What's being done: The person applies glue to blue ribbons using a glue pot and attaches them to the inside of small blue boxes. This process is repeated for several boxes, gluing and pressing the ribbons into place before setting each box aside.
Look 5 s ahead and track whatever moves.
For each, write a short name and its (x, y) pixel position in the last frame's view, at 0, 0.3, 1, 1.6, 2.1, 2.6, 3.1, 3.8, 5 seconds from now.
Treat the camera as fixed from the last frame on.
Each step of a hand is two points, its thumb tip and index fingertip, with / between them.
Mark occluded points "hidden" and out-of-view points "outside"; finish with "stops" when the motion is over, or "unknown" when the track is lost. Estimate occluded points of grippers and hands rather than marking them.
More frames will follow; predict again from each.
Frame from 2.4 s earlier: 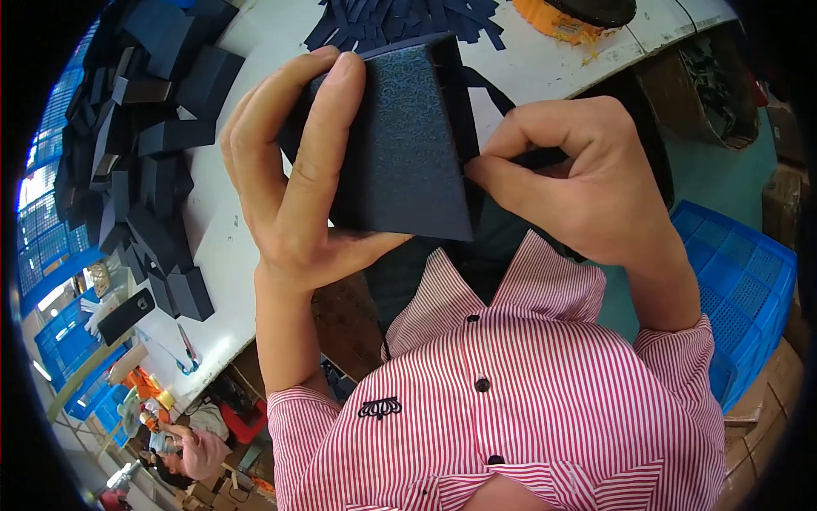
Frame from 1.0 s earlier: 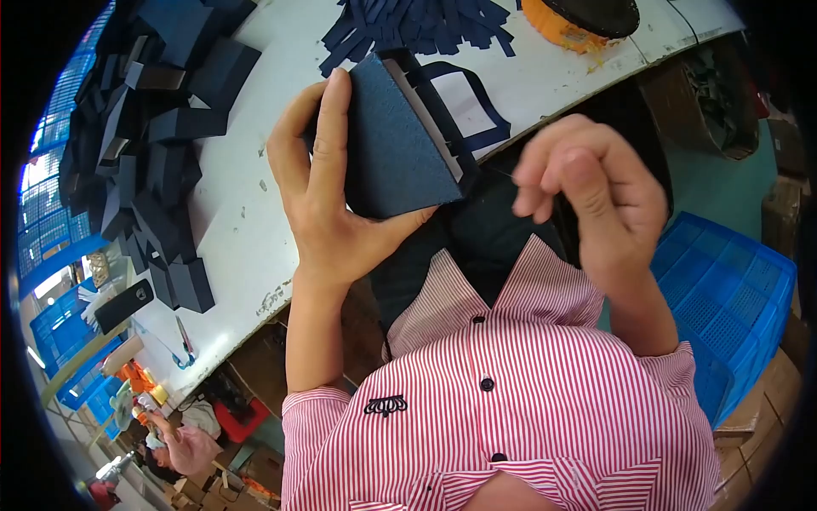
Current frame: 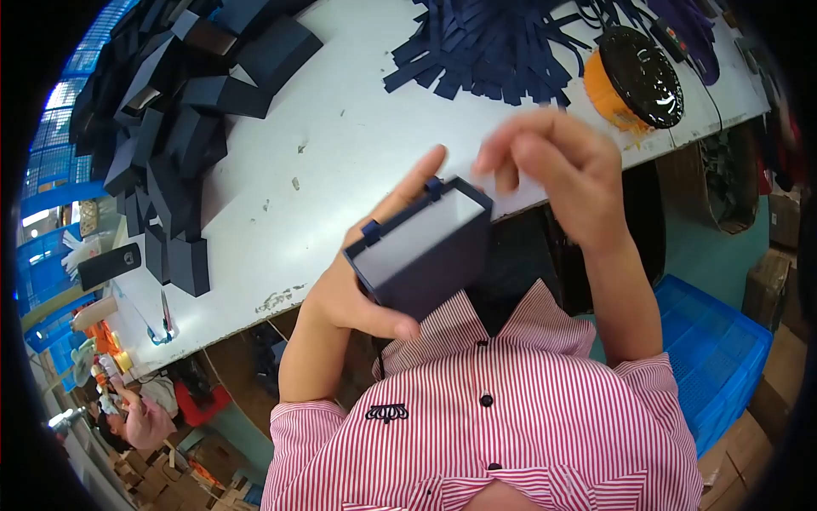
small dark blue box: (424, 252) (354, 203) (473, 200) (503, 262) (465, 177) (470, 169) (474, 162) (472, 155) (484, 195)
navy blue ribbon: (371, 231) (295, 206) (472, 225) (496, 270) (448, 206) (454, 196) (460, 186) (452, 188) (480, 262)
navy blue ribbon: hidden hidden (498, 83) (530, 160) (671, 164) (670, 134) (663, 128) (660, 149) (584, 226)
left hand: (416, 346)/(430, 164) (364, 279)/(348, 129) (465, 246)/(499, 125) (479, 311)/(542, 185) (462, 220)/(476, 97) unknown
right hand: (518, 147)/(490, 148) (466, 35)/(474, 33) (525, 91)/(516, 102) (538, 182)/(527, 157) (672, 177)/(652, 180) (678, 137)/(662, 156) (669, 134)/(658, 154) (667, 154)/(654, 173) (542, 162)/(538, 158)

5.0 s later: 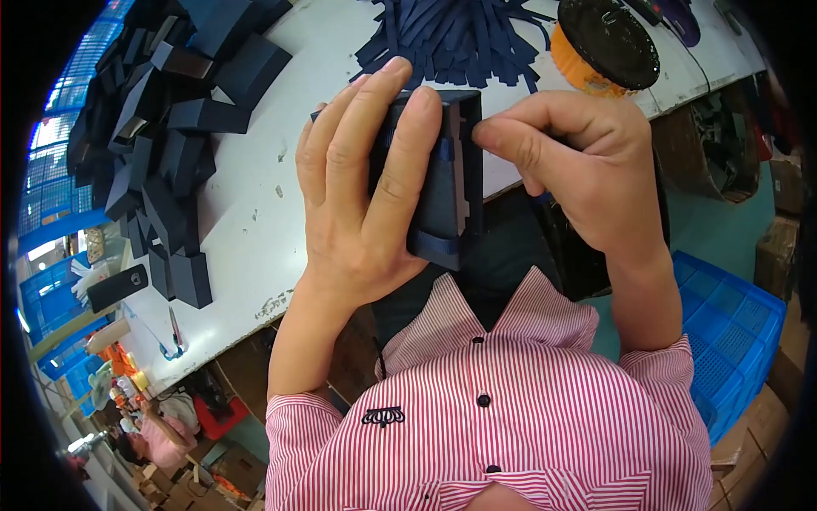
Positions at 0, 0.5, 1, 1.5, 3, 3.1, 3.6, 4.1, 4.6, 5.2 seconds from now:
small dark blue box: (428, 176) (441, 184) (440, 185) (424, 178) (513, 165) (518, 163) (518, 156) (514, 152) (494, 141) (448, 155)
navy blue ribbon: (431, 244) (447, 240) (444, 242) (409, 227) (500, 204) (503, 201) (505, 193) (501, 190) (480, 184) (440, 216)
navy blue ribbon: (543, 195) (528, 138) (529, 139) (516, 151) (611, 171) (613, 166) (609, 152) (609, 152) (595, 165) (539, 151)
left hand: (461, 187)/(418, 75) (458, 191)/(459, 115) (454, 194)/(462, 117) (454, 211)/(410, 83) (509, 205)/(532, 92) (512, 201)/(537, 90) (514, 195)/(537, 84) (508, 192)/(531, 79) (503, 183)/(497, 56) (470, 169)/(442, 45)
right hand: (484, 134)/(483, 132) (467, 135)/(488, 147) (474, 132)/(482, 145) (530, 202)/(512, 165) (653, 103)/(634, 114) (648, 99)/(631, 112) (637, 93)/(623, 108) (642, 94)/(628, 111) (627, 146)/(619, 143) (510, 200)/(515, 191)

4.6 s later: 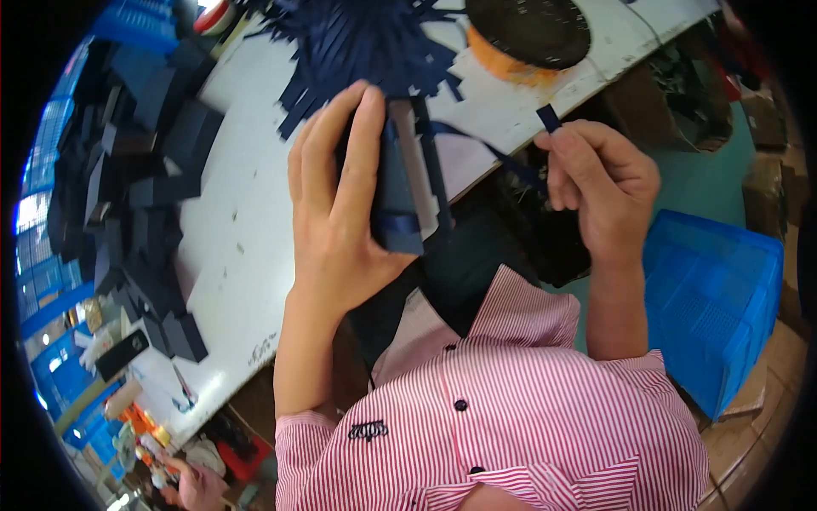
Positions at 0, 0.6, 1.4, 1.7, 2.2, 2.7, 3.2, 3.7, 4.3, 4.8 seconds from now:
small dark blue box: (402, 174) (340, 216) (355, 210) (344, 210) (340, 214) (311, 236) (314, 251) (309, 244) (320, 262) (219, 367)
navy blue ribbon: (396, 222) (349, 275) (377, 265) (351, 262) (345, 256) (320, 274) (344, 292) (317, 283) (340, 303) hidden
navy blue ribbon: (521, 170) (439, 181) (452, 219) (414, 172) (418, 208) (397, 214) (370, 213) (395, 219) (374, 202) (256, 291)
left hand: (431, 207)/(375, 89) (381, 211)/(279, 129) (366, 212)/(336, 136) (363, 212)/(292, 137) (371, 221)/(292, 142) (350, 245)/(258, 180) (336, 245)/(276, 198) (350, 254)/(250, 193) (340, 258)/(274, 204) (259, 358)/(187, 352)
right hand: (555, 140)/(545, 138) (420, 239)/(424, 229) (402, 226)/(425, 210) (404, 217)/(402, 215) (418, 201)/(410, 207) (454, 228)/(457, 229) (372, 250)/(391, 249) (473, 192)/(463, 179) (353, 260)/(379, 257) (418, 179)/(422, 218)

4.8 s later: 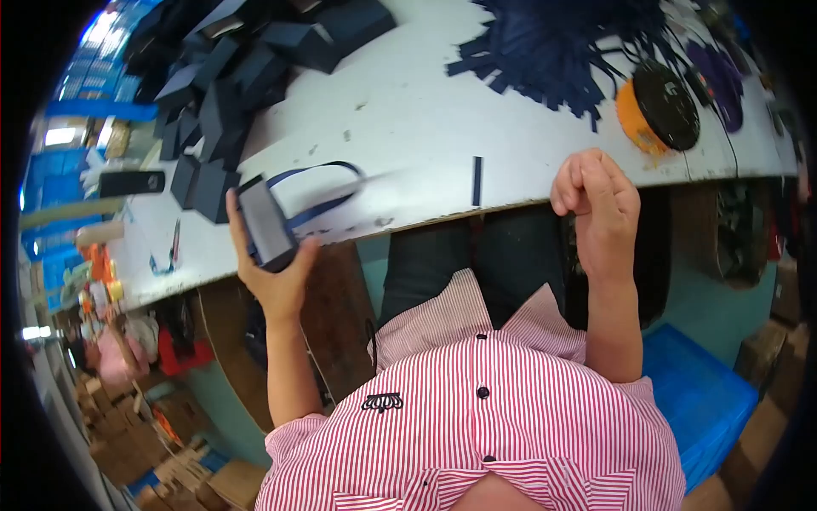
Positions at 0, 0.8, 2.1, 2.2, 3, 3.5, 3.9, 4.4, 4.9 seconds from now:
small dark blue box: (359, 23) (359, 23) (359, 23) (359, 23) (359, 23) (359, 23) (368, 15) (396, 65) (364, 102)
navy blue ribbon: hidden (457, 67) (506, 70) (512, 77) (520, 75) (628, 233) (653, 239) (638, 220) (609, 198)
left hand: (318, 237)/(238, 193) (347, 191)/(349, 156) (486, 113)/(492, 57) (500, 112)/(505, 55) (499, 106)/(504, 91) (472, 95)/(486, 79) (393, 5)/outside (387, 102)/(397, 27) (382, 112)/(331, 66)
right hand: (586, 157)/(572, 184) (472, 66)/(469, 61) (511, 61)/(512, 46) (514, 67)/(514, 50) (508, 80)/(494, 59) (766, 306)/(753, 285) (654, 248)/(645, 237) (638, 232)/(635, 222) (609, 212)/(608, 209)

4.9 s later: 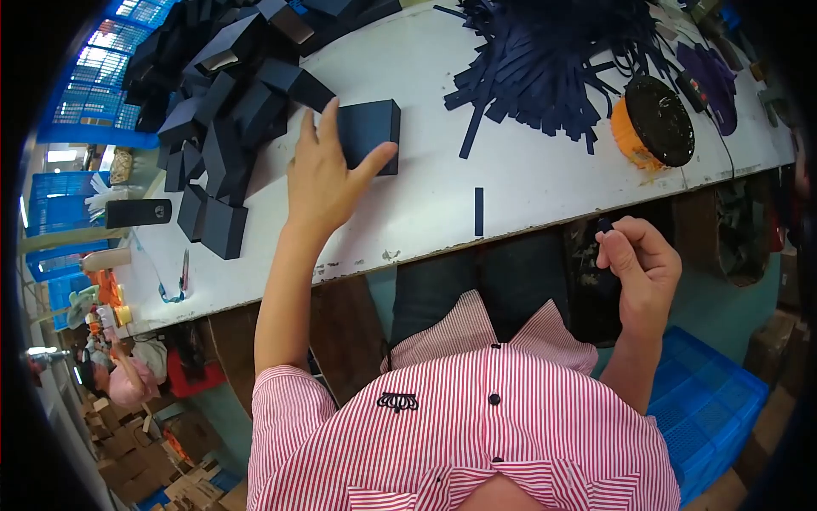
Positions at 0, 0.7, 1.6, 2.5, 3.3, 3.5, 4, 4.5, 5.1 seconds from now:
small dark blue box: (365, 137) (428, 158) (567, 199) (568, 197) (569, 196) (576, 201) (567, 229) (563, 232) (559, 231)
navy blue ribbon: (605, 226) (651, 212) (688, 180) (681, 165) (675, 186) (670, 206) (608, 206) (637, 216) (614, 212)
left hand: (383, 149)/(331, 103) (442, 202)/(390, 96) (542, 240)/(563, 148) (545, 233)/(562, 145) (546, 235)/(563, 140) (551, 253)/(575, 143) (545, 281)/(583, 173) (533, 278)/(589, 179) (525, 271)/(587, 191)
right hand: (605, 240)/(604, 236) (655, 219)/(648, 221) (691, 189)/(679, 197) (687, 167)/(675, 180) (680, 188)/(670, 203) (673, 217)/(667, 214) (616, 215)/(613, 213) (601, 209)/(602, 214) (583, 206)/(592, 215)

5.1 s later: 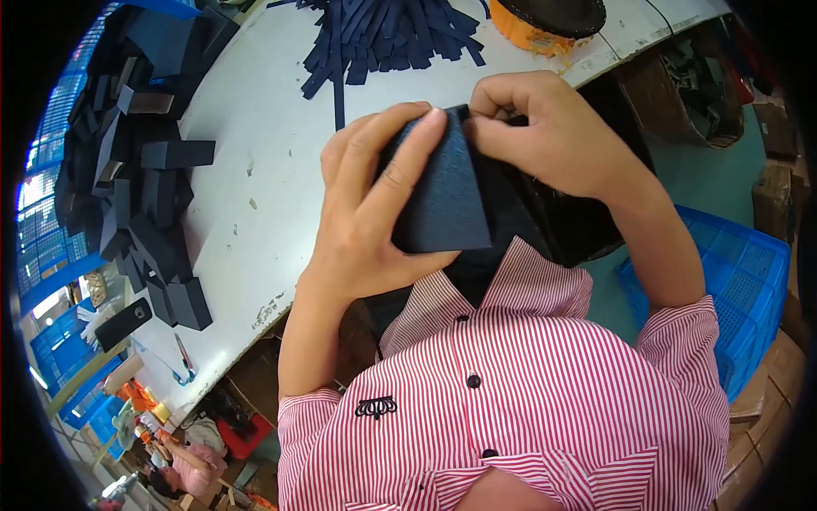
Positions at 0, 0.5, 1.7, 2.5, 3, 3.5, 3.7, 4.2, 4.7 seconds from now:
small dark blue box: (434, 183) (439, 180) (401, 164) (486, 162) (488, 143) (481, 140) (483, 138) (453, 125) (401, 145)
navy blue ribbon: (516, 121) (507, 125) (598, 139) (589, 132) (584, 109) (587, 91) (579, 90) (559, 102) (512, 111)
left hand: (438, 235)/(447, 117) (441, 230)/(452, 115) (427, 231)/(383, 97) (489, 226)/(495, 95) (490, 206)/(490, 79) (484, 199)/(478, 75) (485, 197)/(479, 71) (471, 185)/(438, 56) (441, 204)/(367, 64)
right hand: (468, 133)/(492, 136) (456, 125)/(487, 133) (679, 195)/(662, 185) (611, 63)/(591, 64) (593, 39)/(581, 49) (604, 42)/(595, 57) (588, 38)/(584, 55) (581, 98)/(573, 96) (492, 168)/(496, 163)

